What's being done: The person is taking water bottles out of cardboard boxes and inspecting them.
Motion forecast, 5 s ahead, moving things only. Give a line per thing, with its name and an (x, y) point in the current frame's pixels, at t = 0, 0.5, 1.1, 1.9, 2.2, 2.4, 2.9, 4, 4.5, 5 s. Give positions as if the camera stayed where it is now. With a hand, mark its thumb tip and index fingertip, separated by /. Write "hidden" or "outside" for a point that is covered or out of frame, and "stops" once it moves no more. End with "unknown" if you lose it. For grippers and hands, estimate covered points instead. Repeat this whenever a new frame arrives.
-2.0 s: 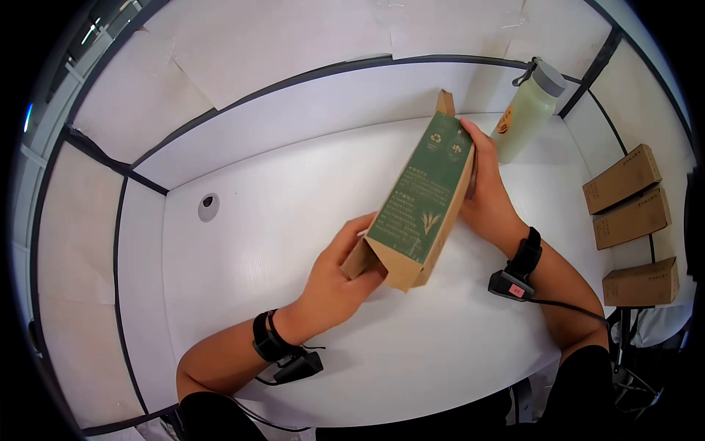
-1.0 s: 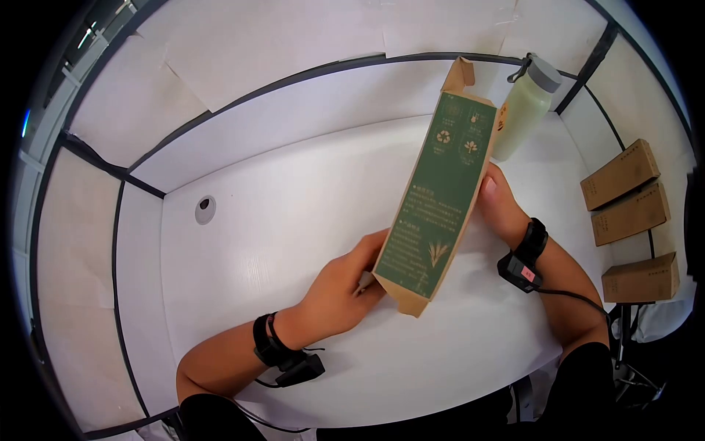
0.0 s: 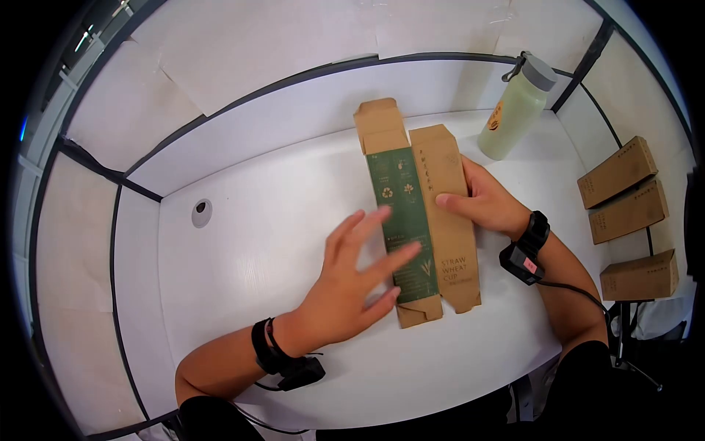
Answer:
green and brown cardboard box: (424, 215) (420, 229) (450, 255) (517, 250) (561, 232) (557, 222) (549, 196) (561, 204) (564, 203) (554, 204)
left hand: (386, 284)/(416, 243) (396, 307)/(425, 271) (399, 323)/(434, 289) (400, 317)/(429, 288) stops
right hand: (439, 195)/(424, 156) (433, 200)/(422, 161) (417, 258)/(426, 214) (503, 254)/(522, 243) (546, 224)/(561, 220) (540, 206)/(555, 205) (527, 180)/(538, 184) (517, 194)/(526, 176) (517, 200)/(526, 174) (635, 220)/(667, 202)

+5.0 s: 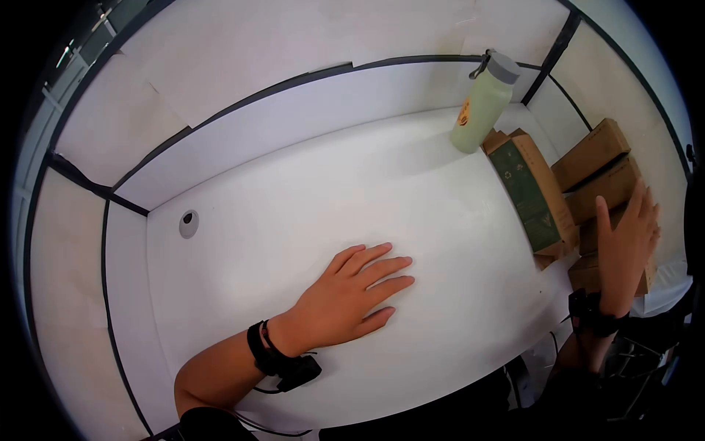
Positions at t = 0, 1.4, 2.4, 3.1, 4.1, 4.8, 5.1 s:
green and brown cardboard box: (595, 273) (546, 305) (371, 212) (355, 192) (369, 205) (364, 206) (346, 215)
left hand: (388, 308)/(411, 279) (386, 308)/(408, 278) (318, 229)/(303, 208) (289, 201)/(279, 180) (315, 212)/(313, 185) (309, 199)/(301, 171) (303, 209)/(296, 188)
right hand: (609, 198)/(641, 177) (581, 285)/(604, 218) (416, 166)/(409, 153) (422, 171)/(411, 159) (420, 162)/(405, 155) (421, 172)/(409, 159) (406, 176)/(397, 166)

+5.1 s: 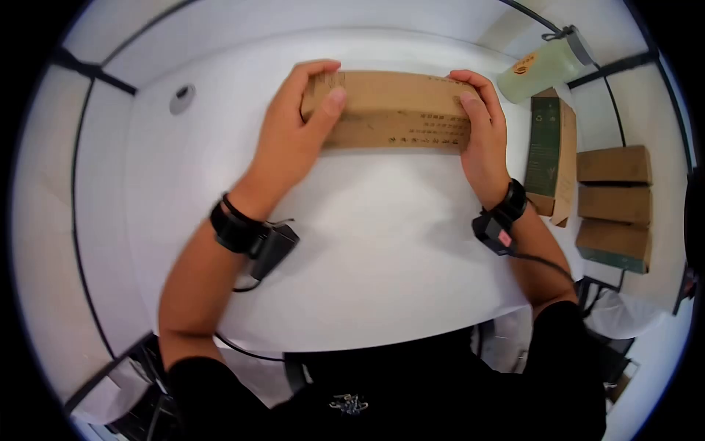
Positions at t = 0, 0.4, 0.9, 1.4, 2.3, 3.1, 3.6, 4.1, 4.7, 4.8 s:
green and brown cardboard box: (388, 109) (374, 109) (379, 111) (375, 99) (373, 98) (369, 94) (375, 93) (388, 88) (373, 80) (369, 79)
pink water bottle with gray cap: hidden hidden hidden hidden hidden (425, 107) (436, 106) (442, 103) (421, 80) (415, 82)
left hand: (335, 90)/(331, 67) (305, 84)/(320, 66) (301, 74)/(321, 65) (289, 77)/(300, 65) (363, 125)/(377, 61) (347, 121)/(367, 55) (364, 123)/(380, 61) (350, 119)/(374, 61) (349, 115)/(353, 48) (346, 116)/(349, 51)
right hand: (458, 95)/(448, 81) (450, 91)/(434, 71) (453, 89)/(439, 70) (462, 85)/(448, 63) (455, 118)/(453, 72) (460, 86)/(460, 75) (472, 89)/(483, 80) (463, 117)/(468, 100) (436, 126)/(441, 102) (435, 125)/(437, 99)

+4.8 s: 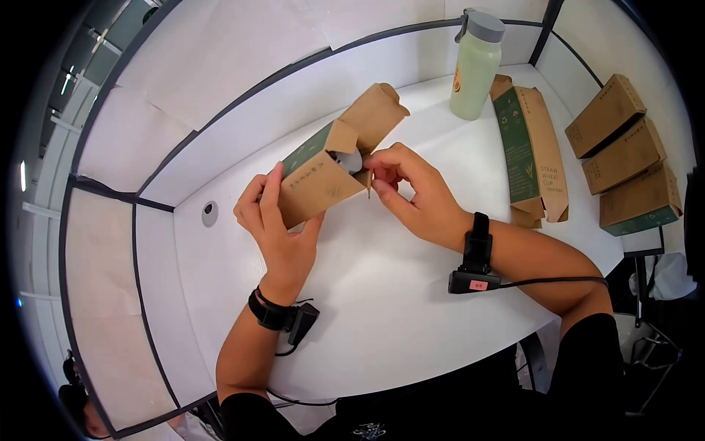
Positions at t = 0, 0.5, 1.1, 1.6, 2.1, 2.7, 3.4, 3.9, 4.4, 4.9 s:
pink water bottle with gray cap: (348, 161) (366, 165) (368, 171) (372, 167) (383, 147) (392, 137) (409, 132) (436, 102) (438, 93) (435, 94)
left hand: (316, 205)/(284, 165) (324, 207)/(301, 167) (325, 208)/(310, 166) (318, 208)/(306, 162) (315, 202)/(297, 159) (318, 200)/(289, 154) (320, 202)/(296, 157) (322, 204)/(309, 159) (324, 206)/(314, 161) (325, 208)/(318, 162)
right hand: (380, 188)/(368, 167) (391, 172)/(367, 128) (377, 188)/(363, 156) (374, 182)/(371, 153) (453, 113)/(434, 119) (379, 177)/(373, 146) (393, 163)/(394, 128) (417, 130)/(436, 85) (421, 119)/(450, 75) (377, 201)/(374, 126)

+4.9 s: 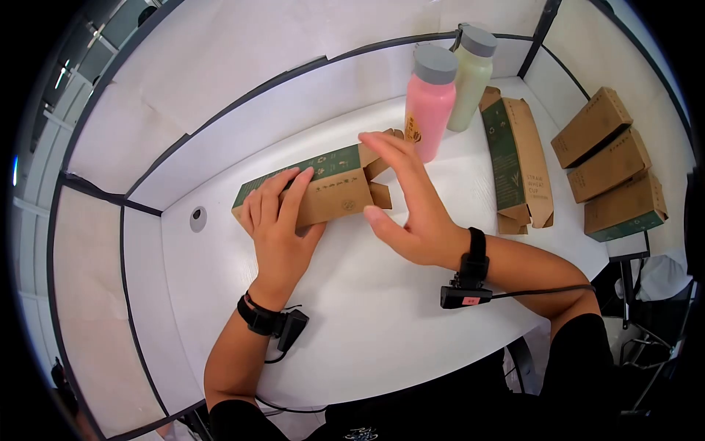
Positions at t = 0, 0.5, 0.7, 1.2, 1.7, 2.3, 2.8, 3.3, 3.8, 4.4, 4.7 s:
green and brown cardboard box: (313, 190) (314, 190) (313, 190) (312, 190) (275, 198) (281, 191) (285, 190) (287, 185) (293, 182) stops
pink water bottle with gray cap: (428, 107) (438, 92) (443, 88) (453, 85) (454, 93) stops
left hand: (316, 216)/(311, 170) (316, 217)/(313, 171) (317, 216)/(314, 172) (316, 216)/(310, 171) (249, 216)/(258, 184) (234, 192)/(268, 170) (251, 187)/(282, 169) (248, 186)/(282, 164) (242, 183)/(281, 169) stops
right hand: (369, 209)/(369, 136) (399, 150)/(408, 112) (409, 138)/(414, 112) (421, 130)/(425, 107) (399, 150)/(379, 138) (364, 236)/(347, 175) (365, 211)/(368, 180) (366, 206)/(371, 175) (374, 205)/(373, 169) (370, 209)/(361, 163) (379, 199)/(362, 156)

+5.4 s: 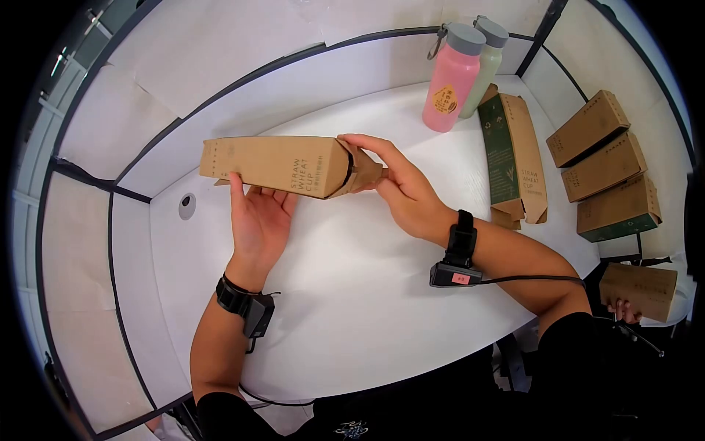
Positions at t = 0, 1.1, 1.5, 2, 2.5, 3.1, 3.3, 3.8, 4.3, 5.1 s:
green and brown cardboard box: (280, 165) (281, 189) (297, 182) (260, 155) (470, 89) (477, 133) (489, 131) (521, 116) (520, 108) (519, 137)
left hand: (230, 167)/(275, 157) (237, 171)/(259, 161) (249, 175)/(270, 155) (285, 193)/(303, 177) (276, 180)/(306, 179) stops
right hand: (380, 180)/(346, 135) (350, 236)/(339, 216) (356, 261)/(341, 234) (358, 204)/(344, 214) (427, 150)/(380, 137) (445, 138)/(427, 209) (481, 155)/(488, 218) (535, 150)/(532, 178) (501, 118)/(521, 82) (511, 183)/(506, 121)

